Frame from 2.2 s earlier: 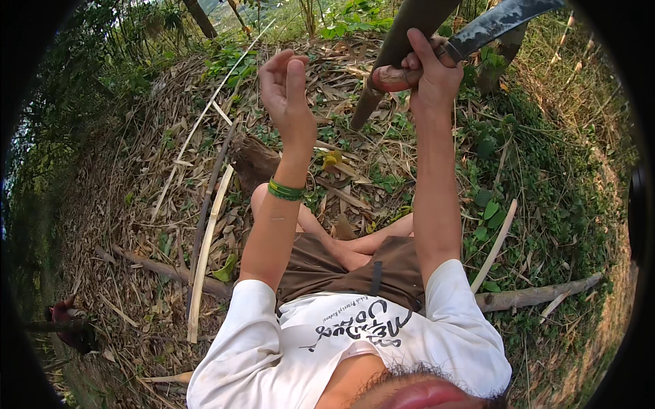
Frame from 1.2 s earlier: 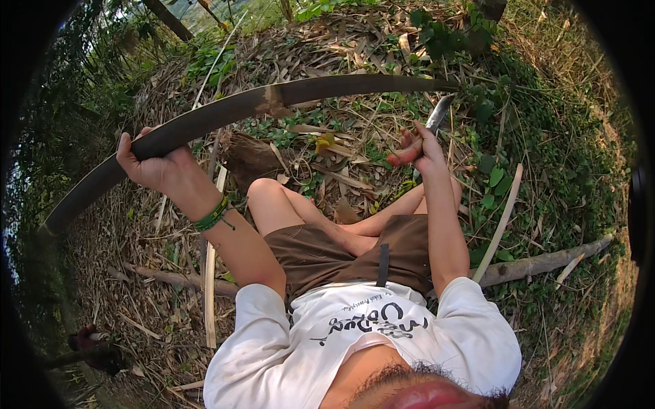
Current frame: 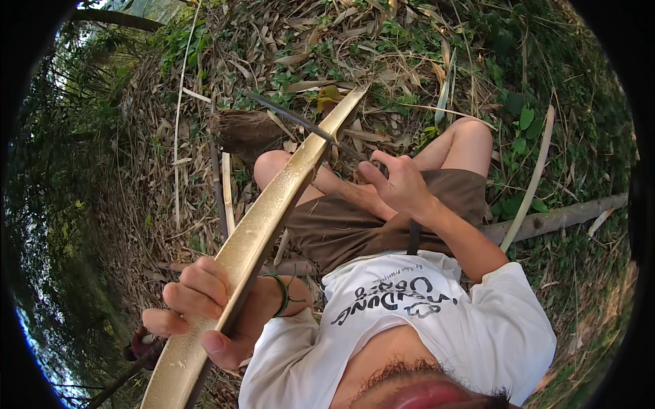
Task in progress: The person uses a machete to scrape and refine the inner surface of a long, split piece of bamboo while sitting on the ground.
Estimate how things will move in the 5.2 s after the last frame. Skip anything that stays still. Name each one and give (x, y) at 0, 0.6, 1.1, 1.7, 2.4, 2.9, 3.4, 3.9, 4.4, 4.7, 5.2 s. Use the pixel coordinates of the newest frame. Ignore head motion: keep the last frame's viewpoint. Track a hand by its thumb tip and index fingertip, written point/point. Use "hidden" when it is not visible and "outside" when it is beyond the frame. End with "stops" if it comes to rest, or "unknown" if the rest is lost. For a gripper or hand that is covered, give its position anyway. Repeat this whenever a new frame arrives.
long split bamboo piece: (274, 202) (271, 175) (271, 146) (253, 149) (216, 131) (207, 124) (207, 110) (199, 164) (237, 192) (273, 206) (276, 200)
machete: (312, 128) (327, 117) (365, 100) (292, 121) (347, 88) (346, 86) (381, 86) (373, 90) (323, 106) (285, 146) (311, 137)
left hand: (210, 353)/(182, 334) (155, 375)/(138, 351) (162, 289)/(153, 278) (137, 264)/(127, 255) (92, 191)/(106, 208) (88, 169)/(103, 187) (87, 149)/(92, 154) (74, 296)/(61, 257) (147, 342)/(108, 285) (214, 375)/(176, 336) (224, 369)/(189, 330)
right hand: (365, 164)/(379, 167) (362, 153)/(375, 163) (380, 126)/(390, 145) (343, 140)/(355, 152) (366, 102)/(377, 125) (367, 103)/(381, 124) (387, 96)/(398, 117) (375, 106)/(382, 128) (345, 133)/(357, 149) (338, 169)/(349, 173) (361, 146)/(369, 153)

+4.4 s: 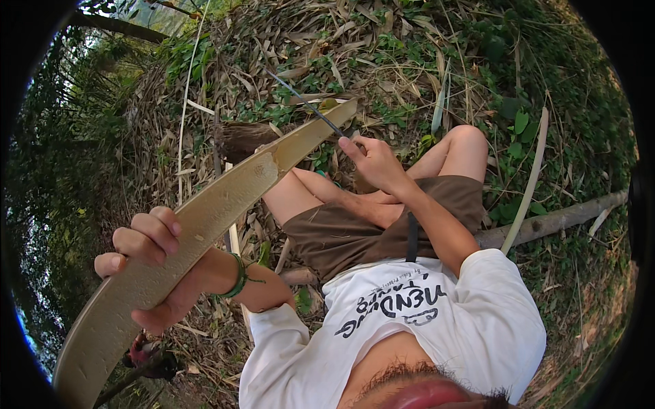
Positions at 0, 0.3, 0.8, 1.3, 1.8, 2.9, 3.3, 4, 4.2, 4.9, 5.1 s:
long split bamboo piece: (241, 189) (274, 202) (276, 198) (268, 183) (241, 166) (235, 173) (212, 165) (231, 154) (219, 162) (214, 168) (236, 137)
machete: (322, 117) (286, 154) (311, 146) (355, 103) (367, 123) (328, 111) (300, 122) (380, 102) (369, 118) (307, 126) (385, 99)
left hand: (147, 328)/(114, 269) (210, 361)/(176, 319) (221, 356)/(189, 316) (191, 330)/(165, 291) (139, 276)/(125, 237) (137, 293)/(117, 253) (118, 246)/(113, 215) (130, 240)/(121, 204) (127, 240)/(122, 213) (116, 254)/(113, 227) (118, 221)/(118, 194)
right hand: (343, 142)/(355, 158) (336, 174)/(347, 179) (358, 154)/(367, 162) (378, 121)/(390, 140) (376, 142)/(381, 165) (352, 130)/(360, 148) (329, 136)/(347, 149) (381, 113)/(395, 133) (383, 131)/(396, 153) (335, 136)/(348, 142) (379, 115)/(392, 133)

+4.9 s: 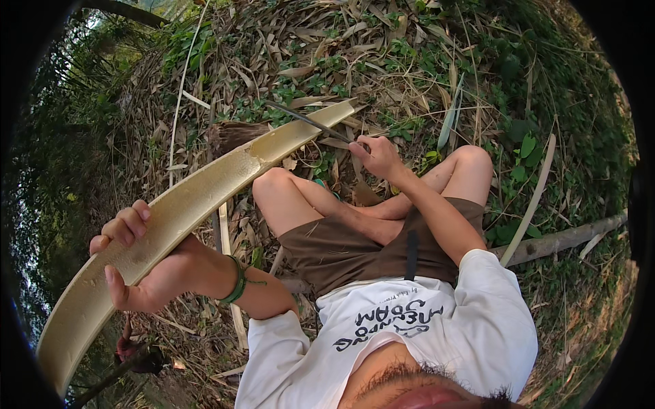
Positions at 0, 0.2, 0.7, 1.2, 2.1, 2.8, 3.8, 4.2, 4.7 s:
long split bamboo piece: (225, 176) (255, 143) (188, 137) (225, 179) (218, 195) (216, 188) (162, 245) (222, 256) (264, 229)
machete: (322, 127) (404, 108) (396, 114) (394, 112) (395, 116) (394, 117) (393, 117) (390, 118) (360, 126)
left hand: (108, 275)/(103, 240) (110, 238)/(109, 201) (78, 102)/(91, 103) (123, 112)/(90, 113) (116, 130)/(87, 127) (114, 125)/(109, 130) (171, 237)/(144, 220) (182, 316)/(163, 282) (179, 338)/(169, 315)
right hand: (352, 143)/(363, 149) (396, 123)/(406, 143) (397, 135)/(405, 141) (399, 136)/(406, 138) (398, 138)/(403, 142) (397, 140)/(402, 143) (397, 140)/(407, 141) (393, 139)/(405, 142) (385, 150)/(393, 148)

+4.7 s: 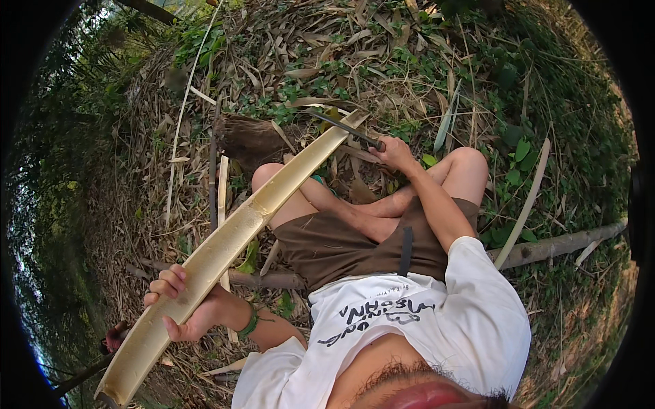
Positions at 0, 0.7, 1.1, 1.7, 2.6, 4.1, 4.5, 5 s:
long split bamboo piece: (251, 217) (251, 211) (246, 211) (257, 201) (264, 180) (247, 199) (295, 226) (319, 229)
machete: (348, 129) (323, 137) (371, 120) (384, 116) (381, 116) (344, 160) (297, 214) (295, 212)
left hand: (165, 320)/(156, 298) (161, 304)/(159, 282) (157, 296)/(158, 277) (171, 294)/(161, 272) (181, 302)/(156, 270) (191, 300)/(161, 259) (256, 347)/(214, 312) (306, 363)/(255, 339)
right hand: (372, 151)/(380, 150) (355, 157)/(364, 154) (381, 148)/(387, 150) (393, 146)/(395, 145) (386, 138)/(390, 145) (377, 202)/(383, 203) (349, 240)/(365, 231) (360, 215)/(370, 213)

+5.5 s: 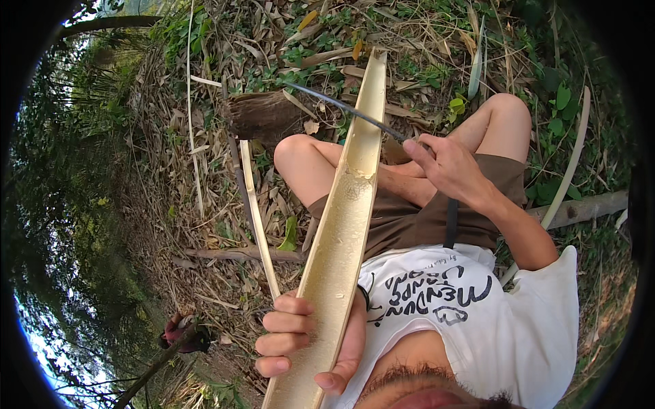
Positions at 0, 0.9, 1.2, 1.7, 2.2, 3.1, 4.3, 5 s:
long split bamboo piece: (348, 215) (340, 198) (326, 204) (297, 211) (298, 209) (279, 198) (279, 208) (259, 184)
machete: (363, 117) (363, 109) (367, 102) (363, 96) (336, 96) (377, 56) (340, 126) (357, 60)
left hand: (328, 388)/(280, 360) (314, 377)/(273, 346) (304, 372)/(267, 344) (278, 357)/(246, 329) (277, 358)/(244, 331) (236, 337)/(215, 312) (240, 340)/(212, 313) (209, 320)/(188, 295)
right hand: (402, 157)/(419, 163) (402, 131)/(421, 136) (403, 140)/(425, 141) (402, 121)/(425, 126) (384, 106)/(405, 112) (399, 66)/(421, 88) (384, 133)/(407, 137) (384, 69)/(407, 85)

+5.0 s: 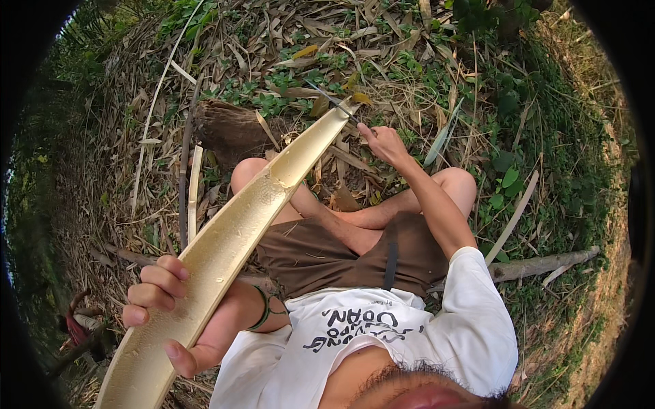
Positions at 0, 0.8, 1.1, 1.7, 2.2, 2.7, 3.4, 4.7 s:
long split bamboo piece: (254, 204) (247, 212) (236, 210) (215, 182) (190, 273) (245, 329) stops
machete: (343, 108) (374, 111) (362, 95) (368, 108) (382, 127) stops
left hand: (173, 346)/(143, 310) (158, 332)/(134, 300) (141, 317)/(126, 287) (96, 262)/(97, 242) (163, 317)/(145, 293) (263, 367)/(230, 351) (271, 368)/(234, 352) (271, 365)/(235, 348)
right hand: (364, 125)/(377, 145) (381, 124)/(395, 139) (378, 113)/(390, 137) (382, 125)/(393, 147) (387, 145)/(398, 156) (390, 143)/(402, 151) stops

